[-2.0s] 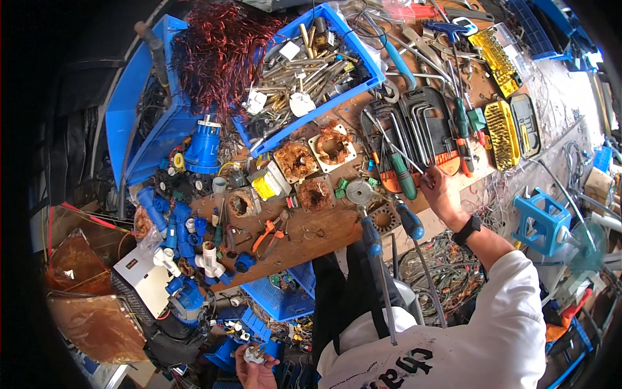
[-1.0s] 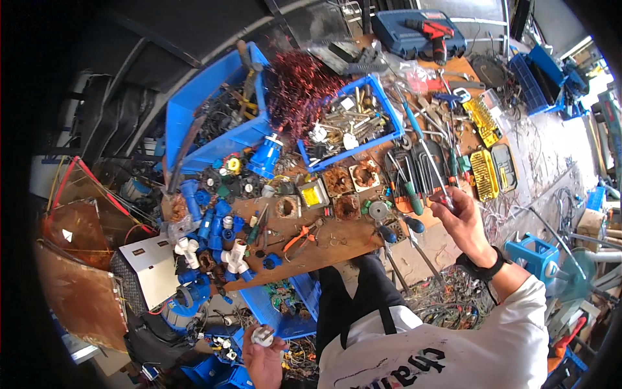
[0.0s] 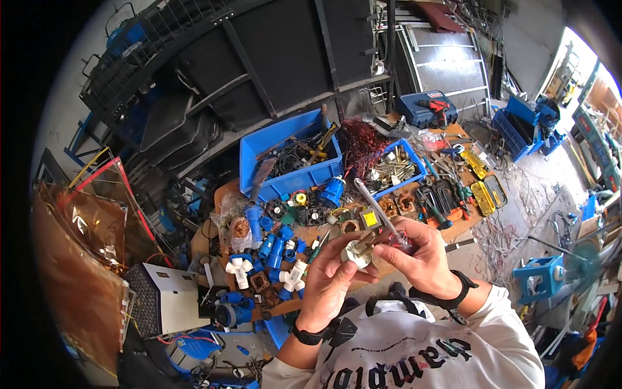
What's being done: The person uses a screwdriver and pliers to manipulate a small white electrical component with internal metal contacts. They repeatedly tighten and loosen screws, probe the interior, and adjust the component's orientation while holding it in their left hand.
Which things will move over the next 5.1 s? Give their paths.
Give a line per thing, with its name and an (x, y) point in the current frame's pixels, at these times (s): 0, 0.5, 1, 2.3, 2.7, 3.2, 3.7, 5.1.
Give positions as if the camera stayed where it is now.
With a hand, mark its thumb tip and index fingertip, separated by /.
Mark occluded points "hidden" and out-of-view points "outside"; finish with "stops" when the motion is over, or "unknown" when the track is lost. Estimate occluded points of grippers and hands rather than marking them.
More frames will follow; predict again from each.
white round plug insert with brass pins: (359, 252) (348, 269) (347, 281) (338, 265) (327, 278) (330, 289) (328, 296) (332, 301)
screwdriver with clear red handle: (384, 218) (376, 229) (378, 220) (384, 215) (362, 229) (377, 245) (390, 260) (394, 277)
left hand: (350, 261)/(357, 234) (334, 269)/(353, 249) (319, 265)/(365, 279) (330, 290)/(331, 252) (346, 294)/(319, 255) (343, 311)/(318, 263) (339, 317)/(323, 275) (341, 318)/(328, 279)
right hand: (374, 253)/(383, 247) (365, 265)/(376, 267) (368, 257)/(368, 267) (369, 246)/(375, 261) (356, 261)/(360, 273) (356, 289)/(354, 285) (351, 302)/(356, 295) (350, 307)/(355, 296)

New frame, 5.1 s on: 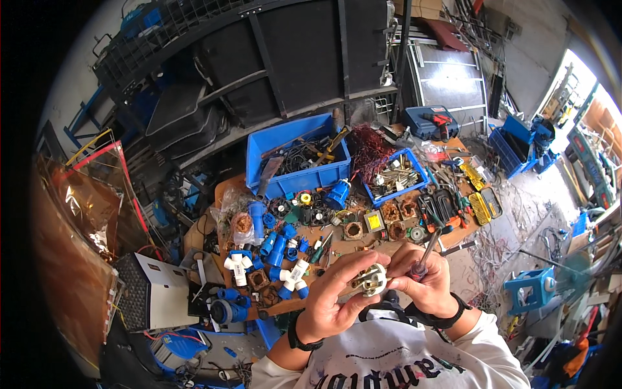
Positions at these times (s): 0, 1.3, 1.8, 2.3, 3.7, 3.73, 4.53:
screwdriver with clear red handle: (427, 255) (427, 254) (426, 252) (430, 258) (426, 244) (426, 244) (408, 235)
right hand: (385, 286)/(390, 276) (385, 282)/(388, 274) (382, 278)/(388, 270) (390, 283)/(391, 280) (395, 273)/(392, 275) (395, 272)/(392, 274) (394, 264)/(386, 270)

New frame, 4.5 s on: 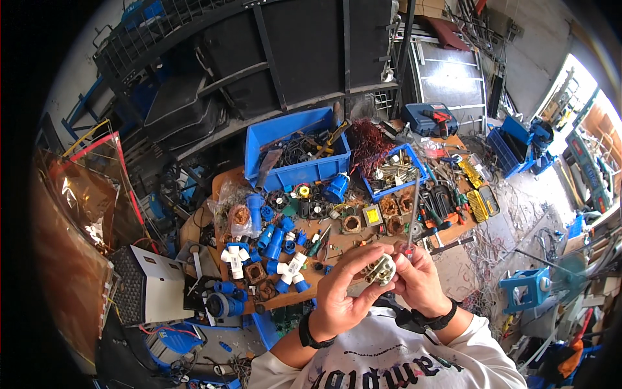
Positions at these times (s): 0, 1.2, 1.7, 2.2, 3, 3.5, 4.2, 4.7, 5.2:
white round plug insert with brass pins: (380, 268) (382, 275) (381, 277) (382, 284) (379, 276) (360, 256) (318, 267) (347, 265) (349, 263)
screwdriver with clear red handle: (412, 226) (410, 226) (412, 231) (417, 227) (415, 229) (411, 233) (394, 257) (397, 260) (374, 254)
left hand: (391, 286)/(379, 249) (392, 288)/(384, 253) (390, 291)/(380, 261) (392, 296)/(382, 270) (388, 289)/(377, 261) (368, 265)/(362, 239) (315, 255)/(324, 262) (359, 266)/(350, 264) (359, 272)/(351, 270)
right hand: (398, 255)/(389, 262) (398, 253)/(394, 262) (399, 262)/(388, 258) (400, 261)/(393, 260) (399, 258)/(395, 258) (387, 257)/(389, 257) (393, 267)/(393, 259) (392, 268)/(397, 263) (385, 264)/(387, 261)

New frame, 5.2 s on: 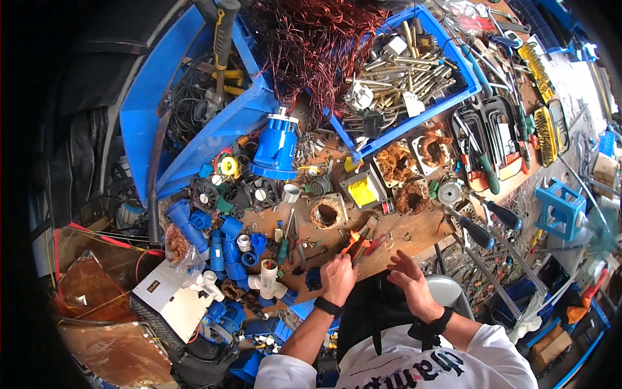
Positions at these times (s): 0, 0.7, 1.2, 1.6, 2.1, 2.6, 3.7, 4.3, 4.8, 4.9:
white round plug insert with brass pins: (332, 301) (325, 349) outside outside outside outside outside outside outside outside
orange-handled pliers: (358, 240) (358, 328) outside outside outside outside outside outside outside outside
left hand: (358, 265)/(347, 263) (349, 356)/(353, 347) outside outside outside outside outside outside outside outside
right hand: (395, 272)/(399, 251) (369, 347)/(355, 303) outside outside unknown

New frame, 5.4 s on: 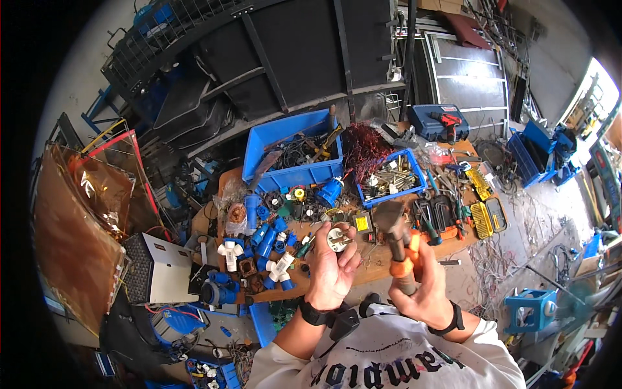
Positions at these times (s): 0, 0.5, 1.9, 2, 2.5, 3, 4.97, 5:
white round plug insert with brass pins: (338, 239) (338, 235) (329, 233) (329, 229) (326, 233) (326, 232) (333, 234) (335, 235)
orange-handled pliers: (400, 251) (381, 248) (372, 248) (402, 245) (374, 252) (366, 253) (404, 246) (404, 245)
left hand: (324, 223)/(343, 230) (326, 216)/(344, 224) (315, 214)/(334, 219) (315, 214)/(333, 219) (312, 213)/(330, 217) (313, 214)/(332, 219) (353, 240)/(338, 209) (355, 241)/(339, 210)
right hand: (391, 284)/(403, 238) (390, 281)/(400, 237) (386, 281)/(394, 234) (391, 280)/(403, 233) (388, 283)/(396, 240) (388, 286)/(395, 241) (396, 292)/(396, 249) (396, 291)/(396, 249)

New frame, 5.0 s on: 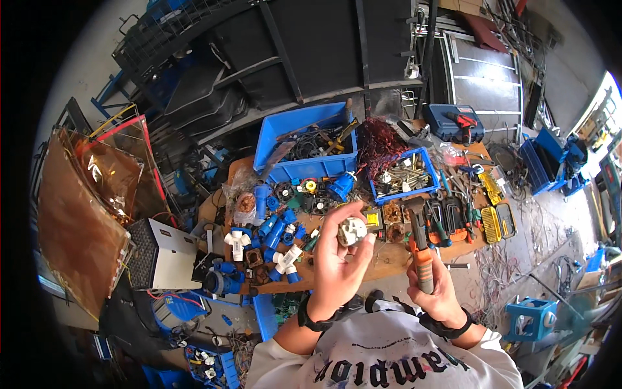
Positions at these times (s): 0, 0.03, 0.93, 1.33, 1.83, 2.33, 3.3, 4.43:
white round plug insert with brass pins: (352, 231) (354, 232) (365, 251) (366, 256) (367, 261) (364, 261) (360, 264) (363, 272)
orange-handled pliers: (420, 247) (420, 247) (416, 250) (413, 253) (412, 256) (410, 258) (410, 264) (404, 267)
left hand: (372, 238)/(359, 206) (374, 240)/(360, 207) (380, 253)/(367, 231) (378, 256)/(373, 237) (378, 256)/(374, 243) (378, 261)/(365, 242) (376, 266)/(357, 246) (375, 270)/(361, 257)
right hand: (409, 293)/(411, 250) (409, 293)/(411, 250) (406, 297)/(406, 256) (405, 298)/(402, 258) (404, 300)/(400, 261) (404, 303)/(400, 264) (403, 306)/(399, 267) (401, 310)/(396, 273)

